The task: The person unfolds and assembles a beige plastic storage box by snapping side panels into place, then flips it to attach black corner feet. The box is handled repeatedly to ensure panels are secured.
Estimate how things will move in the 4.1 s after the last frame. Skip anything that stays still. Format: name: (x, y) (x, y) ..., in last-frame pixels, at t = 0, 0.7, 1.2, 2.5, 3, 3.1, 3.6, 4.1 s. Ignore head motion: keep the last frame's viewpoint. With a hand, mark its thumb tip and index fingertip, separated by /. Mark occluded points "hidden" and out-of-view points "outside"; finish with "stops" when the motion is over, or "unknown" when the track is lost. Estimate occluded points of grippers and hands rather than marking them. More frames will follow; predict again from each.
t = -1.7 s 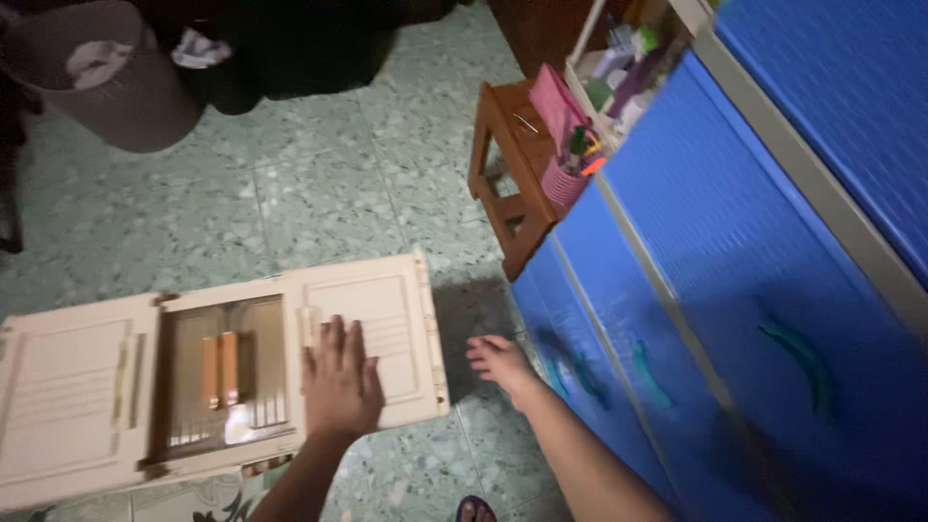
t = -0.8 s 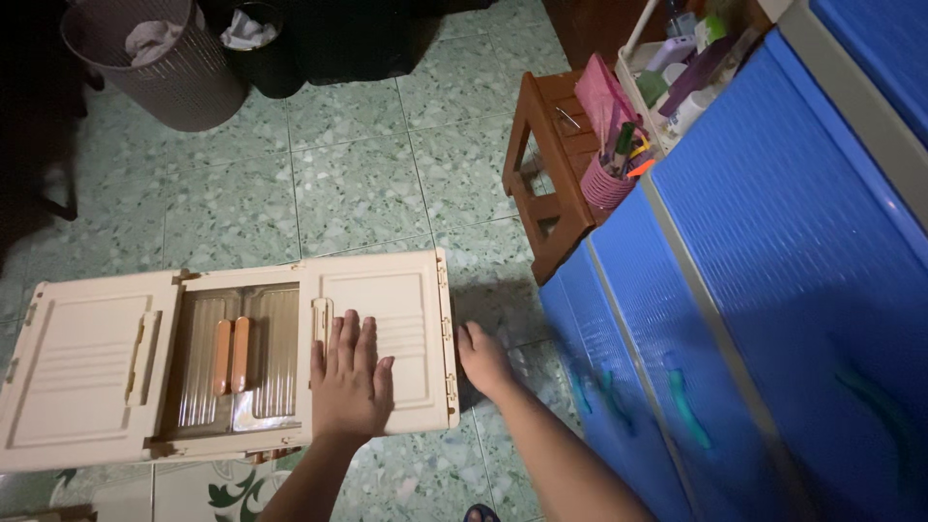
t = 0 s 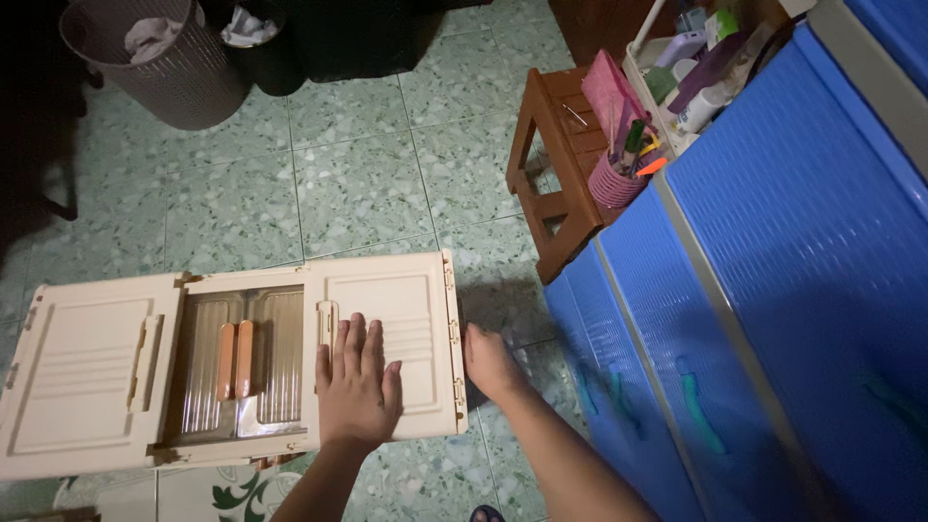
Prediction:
left hand: (392, 366)/(372, 322) (393, 367)/(371, 322) (390, 370)/(368, 324) (21, 419)/(40, 401) (50, 403)/(80, 399) (45, 404)/(74, 406) (76, 405)/(95, 412) (76, 422)/(87, 414)
right hand: (466, 335)/(469, 340) (470, 336)/(472, 341) (482, 359)/(479, 359) (31, 418)/(27, 378) (31, 422)/(31, 378) (34, 422)/(35, 378) (34, 424)/(40, 380) (27, 425)/(30, 380)

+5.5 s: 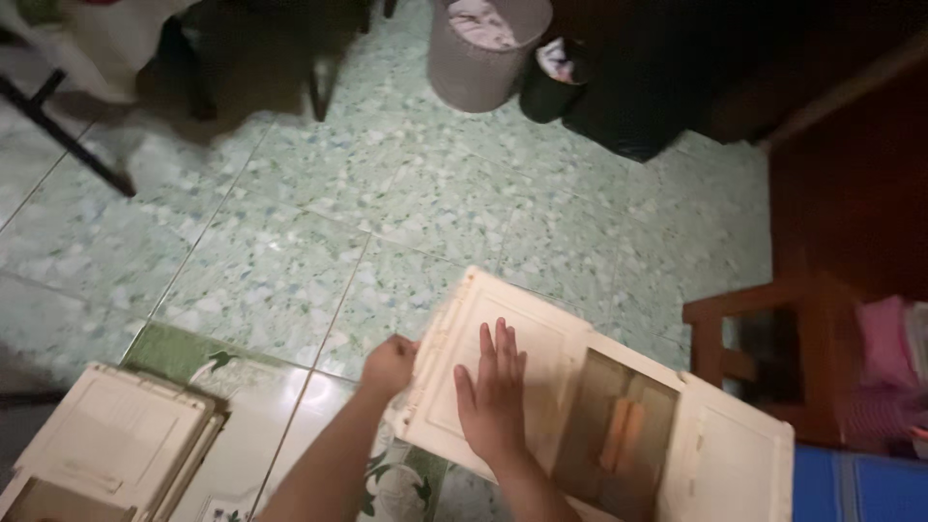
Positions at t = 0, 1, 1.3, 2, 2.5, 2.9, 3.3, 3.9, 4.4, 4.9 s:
folded beige storage box with orange door handles: (615, 429) (601, 415) (604, 415) (622, 412) (526, 420) outside outside outside outside outside
left hand: (412, 343)/(408, 345) (430, 323)/(410, 321) (439, 321)/(413, 318) (440, 321)/(412, 316) (276, 393)/(257, 391) outside outside outside outside outside
right hand: (458, 370)/(486, 328) (741, 485)/(738, 491) (744, 482)/(743, 487) (778, 473)/(778, 475) (716, 413)/(718, 411) (477, 356)/(489, 338) (283, 389)/(303, 366) (161, 427)/(184, 409) (132, 430)/(152, 413) (120, 431)/(138, 416)

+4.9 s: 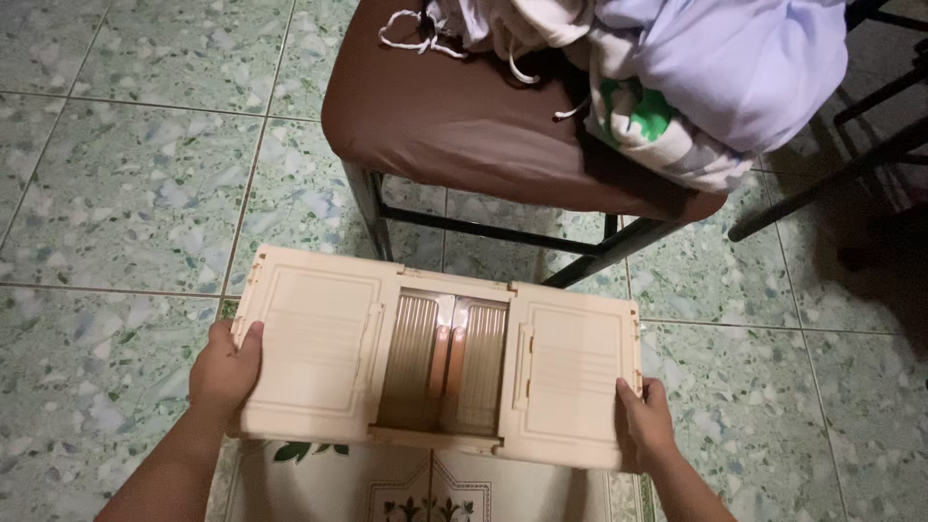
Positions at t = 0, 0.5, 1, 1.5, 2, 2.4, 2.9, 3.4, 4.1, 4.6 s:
folded beige storage box with orange door handles: (445, 360) (450, 353) outside stops
left hand: (260, 326)/(230, 325) (275, 313)/(253, 319) (306, 332)/(270, 314) (475, 452)/(449, 406) outside outside outside outside outside outside
right hand: (623, 379)/(630, 383) (620, 375)/(632, 378) (647, 392)/(682, 382) outside outside outside outside outside outside outside

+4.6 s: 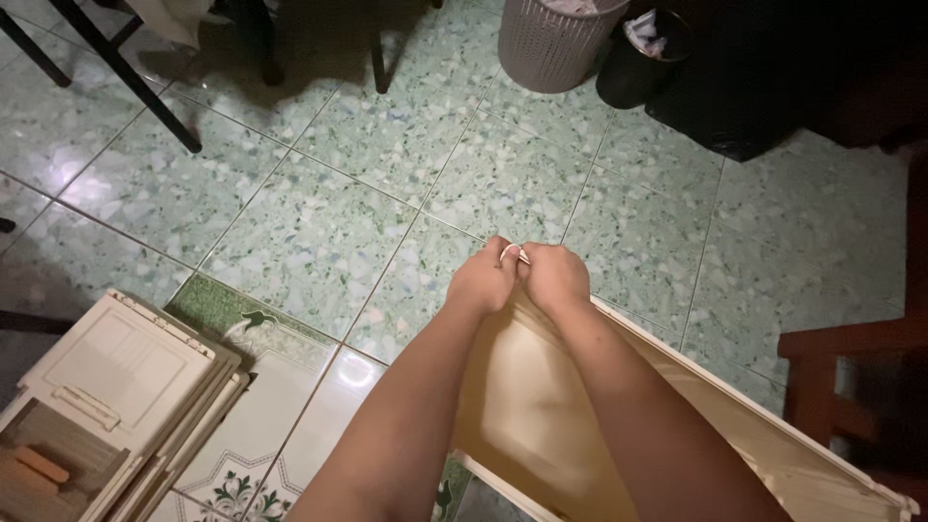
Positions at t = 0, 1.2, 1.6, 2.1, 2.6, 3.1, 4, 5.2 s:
open beige plastic storage box with hinged walls: (638, 435) (645, 440) (651, 448) (660, 467) (655, 463) (655, 454) (636, 451) (658, 443)
left hand: (512, 250)/(506, 253) (515, 245)/(509, 246) (520, 243)/(514, 245) (532, 260)/(519, 242) (532, 250)/(525, 242) (541, 255)/(537, 245) (536, 239)/(532, 234) (526, 269)/(506, 245)
right hand: (516, 260)/(525, 261) (518, 270)/(519, 276) (516, 290)/(516, 290) (584, 368)/(579, 346) (614, 432)/(586, 388) (570, 462)/(538, 405) (556, 484)/(532, 432) (562, 430)/(548, 402)

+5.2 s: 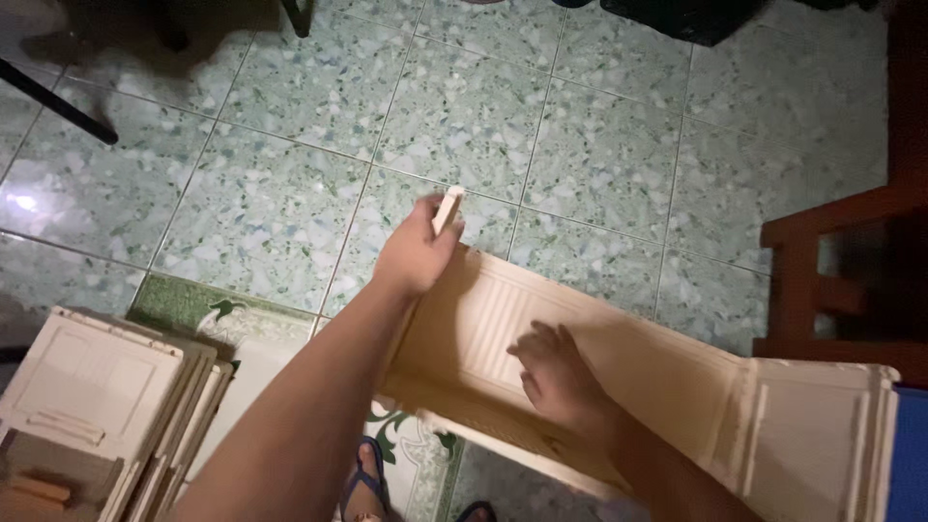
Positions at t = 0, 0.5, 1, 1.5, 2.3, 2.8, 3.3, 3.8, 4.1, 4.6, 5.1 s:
open beige plastic storage box with hinged walls: (609, 389) (598, 406) (590, 409) (585, 402) (589, 399) (588, 396) (593, 401) (590, 403) (588, 401) (599, 397) (600, 398)
left hand: (458, 224)/(438, 199) (397, 319)/(398, 299) (391, 321)/(395, 310) (391, 323)/(393, 313) (391, 321)/(391, 312) (393, 321)/(390, 312) (392, 322)/(389, 312) (391, 320)/(389, 310) (390, 323)/(397, 318) (394, 324)/(394, 315) (399, 326)/(396, 314)
right hand: (529, 378)/(513, 352) (402, 414)/(413, 390) (372, 406)/(384, 387) (384, 394)/(387, 389) (389, 391)/(391, 389) (392, 390)/(391, 386) (389, 390)/(390, 385) (386, 392)/(385, 384) (370, 406)/(386, 392) (383, 397)/(388, 391) (386, 401)/(388, 394)

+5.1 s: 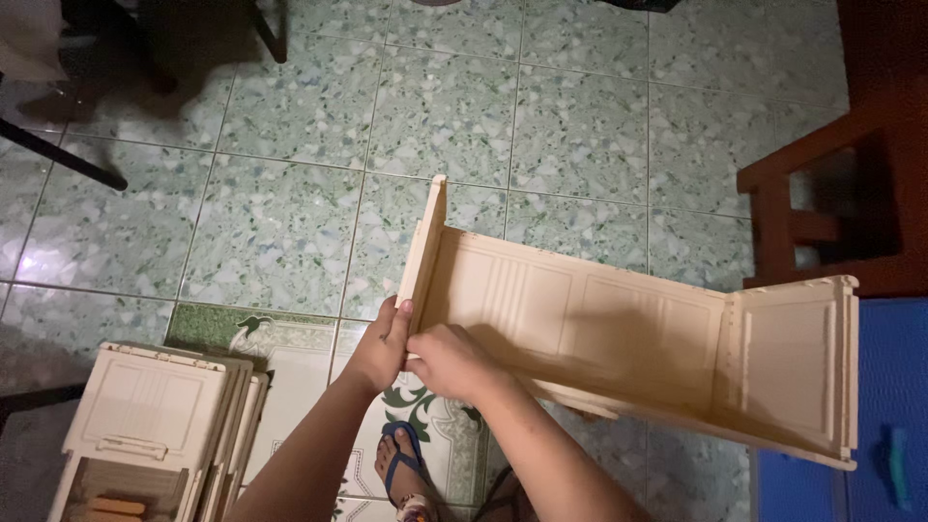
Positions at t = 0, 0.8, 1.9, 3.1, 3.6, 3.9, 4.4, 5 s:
open beige plastic storage box with hinged walls: (594, 331) (638, 344) (624, 332) (622, 330) (618, 337) (627, 346) (635, 354) (599, 348)
left hand: (406, 302)/(401, 296) (633, 371)/(639, 335) (753, 451)/(763, 436) (754, 441)/(756, 431) (781, 427)/(779, 411) (772, 445)/(775, 417) (530, 335)/(508, 295) (410, 311)/(418, 312)
right hand: (407, 367)/(408, 362) (746, 411)/(758, 390) (772, 411)/(768, 385) (776, 404)/(776, 384) (778, 413)/(775, 393) (809, 429)/(848, 407) (576, 414)/(582, 359) (434, 390)/(437, 366)

